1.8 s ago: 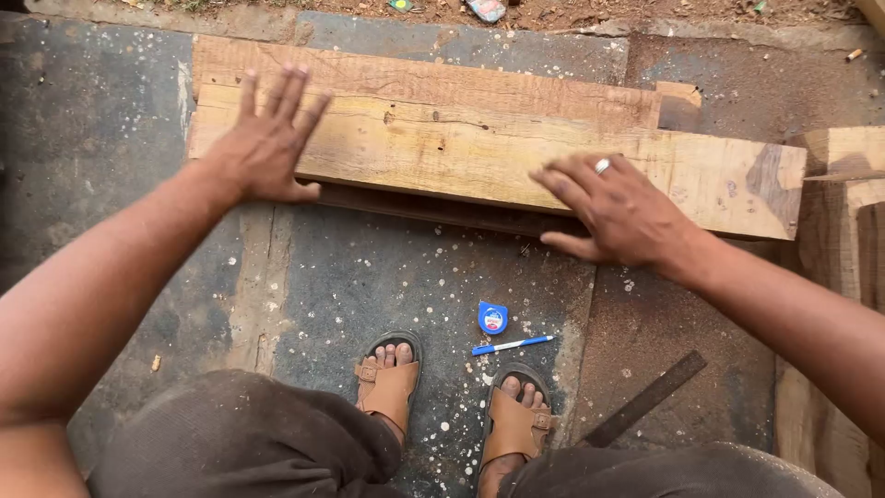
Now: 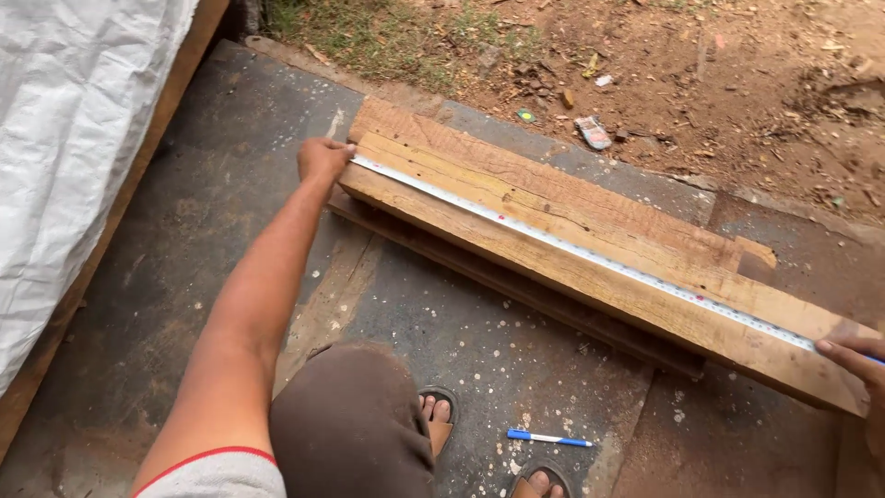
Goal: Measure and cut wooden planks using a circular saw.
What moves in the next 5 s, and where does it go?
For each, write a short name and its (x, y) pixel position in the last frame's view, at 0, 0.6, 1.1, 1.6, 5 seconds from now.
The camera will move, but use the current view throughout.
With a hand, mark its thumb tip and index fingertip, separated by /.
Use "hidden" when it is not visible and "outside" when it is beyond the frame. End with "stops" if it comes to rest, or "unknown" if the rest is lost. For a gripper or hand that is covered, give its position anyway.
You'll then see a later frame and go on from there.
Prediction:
blue tape measure: (864, 358) outside (875, 429) (872, 413) (495, 346)
left hand: (363, 151)/(355, 153) (537, 325)/(610, 262) (532, 307)/(605, 240) (745, 350)/(703, 289) (717, 313)/(677, 271)
right hand: (835, 365)/(835, 367) (812, 397)/(825, 396) (789, 402)/(802, 406) (786, 380)/(798, 382) outside

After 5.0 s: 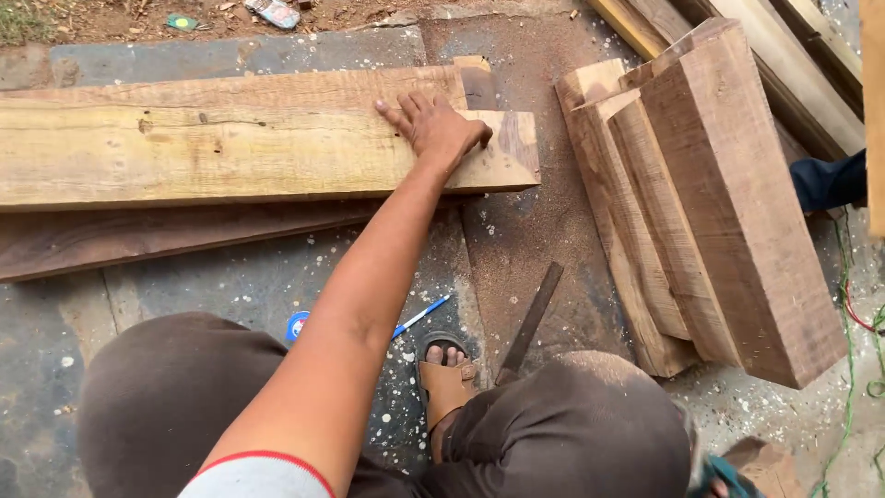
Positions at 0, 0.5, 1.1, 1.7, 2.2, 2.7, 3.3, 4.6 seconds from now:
thick plank with one yellow and one brown face: (235, 156) (235, 156) (235, 156) (186, 130) (178, 127) (177, 124) (189, 138) (175, 144)
teal circular saw: (719, 477) (571, 216) (557, 203) (551, 194) (542, 193) (547, 195) (540, 187) (536, 164)
left hand: (482, 132)/(437, 104) (472, 120)/(427, 90) (467, 123)/(421, 85) (465, 121)/(420, 84) (459, 117)/(414, 81) (437, 84)/(415, 66) (432, 95)/(416, 96) (435, 101)/(418, 101)
right hand: (749, 462)/(717, 467) (630, 200)/(590, 212) (589, 198)/(565, 221) (581, 194)/(557, 211) (577, 186)/(553, 205) (580, 197)/(559, 220) (556, 194)/(552, 213) (560, 166)/(554, 187)

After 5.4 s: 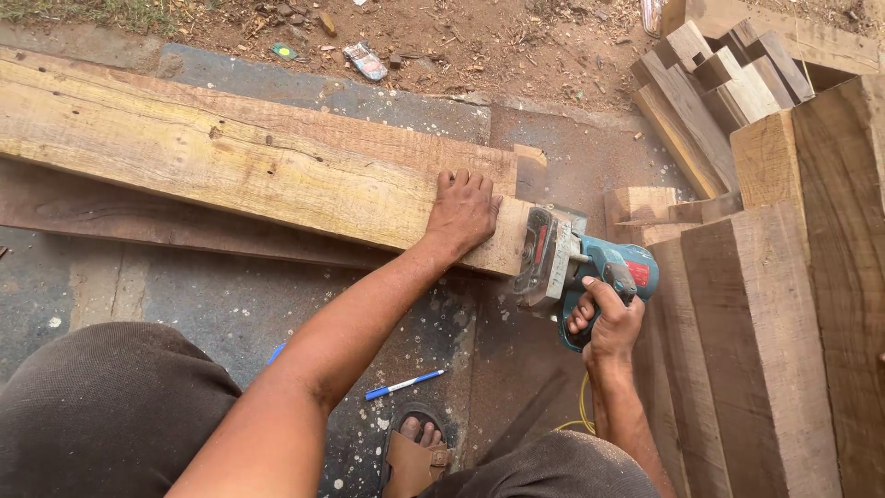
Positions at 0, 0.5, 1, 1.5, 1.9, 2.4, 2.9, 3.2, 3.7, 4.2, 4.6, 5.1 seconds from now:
thick plank with one yellow and one brown face: (263, 166) (259, 164) (262, 167) (257, 170) (282, 185) (345, 153) (308, 151) (326, 121) (318, 109) (306, 105) (305, 101) (303, 121)
teal circular saw: (581, 270) (582, 262) (584, 253) (590, 238) (608, 162) (658, 272) (652, 342) (608, 318) (608, 303) (603, 300) (614, 355) (630, 367)
left hand: (500, 199)/(483, 191) (499, 201)/(483, 193) (500, 200)/(484, 190) (502, 201)/(488, 192) (502, 199)/(492, 192) (459, 242)/(513, 164) (450, 218)/(481, 197) (467, 214)/(481, 169) (473, 207)/(490, 164) (474, 205)/(491, 161) (340, 162)/(402, 98) (329, 163)/(376, 130)
right hand: (589, 278)/(588, 289) (591, 270)/(589, 281) (594, 260)/(594, 272) (602, 244)/(600, 255) (618, 154)/(623, 166) (689, 283)/(680, 270) (681, 367)/(677, 347) (672, 311)/(633, 315) (669, 279)/(629, 291) (633, 296)/(605, 301) (654, 356)/(649, 365) (662, 380)/(658, 374)

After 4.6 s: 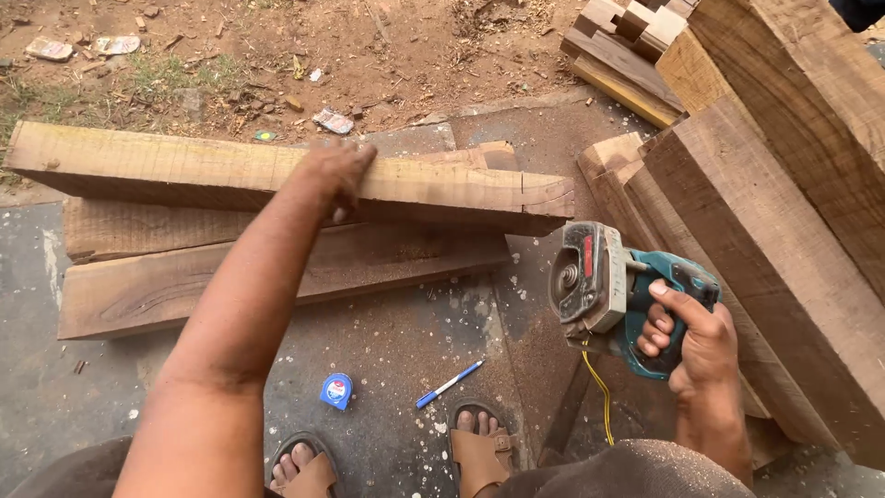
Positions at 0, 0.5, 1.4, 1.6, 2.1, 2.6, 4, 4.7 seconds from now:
thick plank with one yellow and one brown face: (290, 177) (294, 195) (291, 174) (292, 178) (293, 181) (295, 182) (290, 189) (272, 189)
teal circular saw: (629, 297) (648, 303) (570, 255) (567, 254) (564, 248) (568, 253) (555, 230) (545, 217)
left hand: (334, 218)/(370, 148) (326, 222)/(357, 183) (417, 215)/(398, 140) (419, 215)/(399, 143) (421, 220)/(402, 144) (483, 193)/(461, 154) (478, 183)/(454, 152) (478, 185)/(449, 153)
right hand: (663, 284)/(663, 294) (680, 304)/(676, 300) (602, 233)/(582, 255) (592, 230)/(579, 257) (591, 226)/(576, 249) (590, 236)/(580, 259) (575, 219)/(570, 240) (577, 202)/(570, 224)

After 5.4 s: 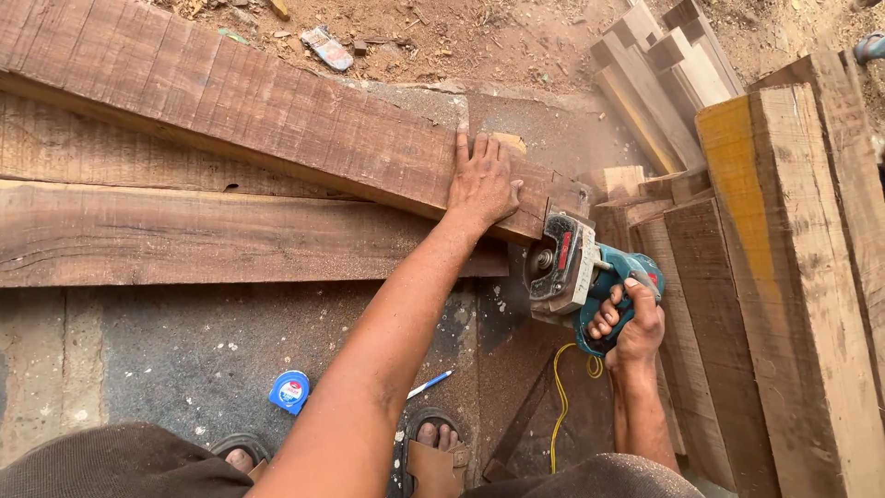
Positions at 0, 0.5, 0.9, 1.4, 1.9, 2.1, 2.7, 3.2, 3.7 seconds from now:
thick plank with one yellow and one brown face: (283, 118) (294, 122) (300, 122) (296, 122) (284, 115) (283, 116) (279, 117) (298, 129) (283, 101)
teal circular saw: (592, 277) (588, 259) (579, 242) (582, 230) (584, 222) (584, 218) (593, 220) (602, 234) (606, 237)
left hand: (520, 185)/(497, 144) (517, 183)/(497, 140) (512, 180)/(494, 135) (511, 180)/(493, 131) (511, 181)/(492, 139) (509, 181)/(492, 139) (507, 170)/(486, 131) (485, 245)/(498, 140) (473, 224)/(499, 147)
right hand: (635, 282)/(617, 299) (629, 261)/(617, 279) (615, 248)/(612, 262) (617, 236)/(613, 251) (618, 227)/(613, 239) (619, 225)/(613, 237) (610, 223)/(608, 233) (616, 231)/(617, 249) (614, 238)/(613, 248)

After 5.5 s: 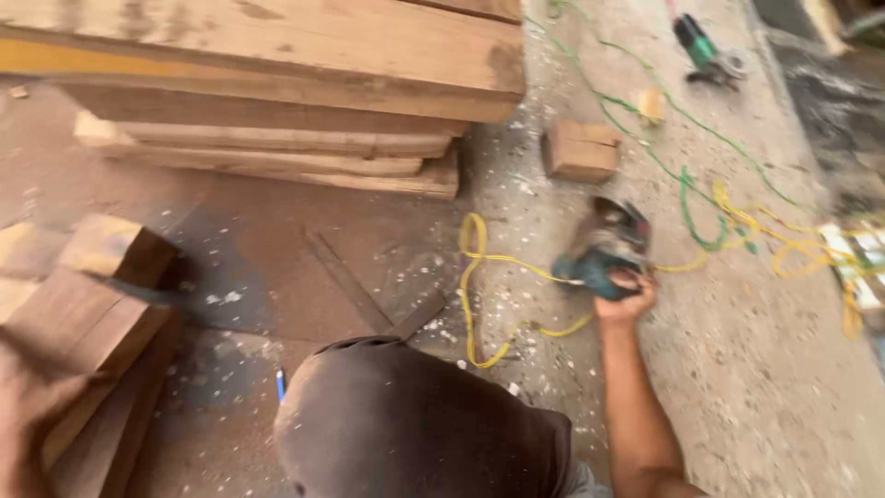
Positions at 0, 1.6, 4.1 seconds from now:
pale plank offcut with dark patch: (118, 252) outside hidden
small dark wood block with pale corner: (28, 249) outside hidden
right hand: (641, 273)/(638, 275) outside (53, 348)/(42, 362)

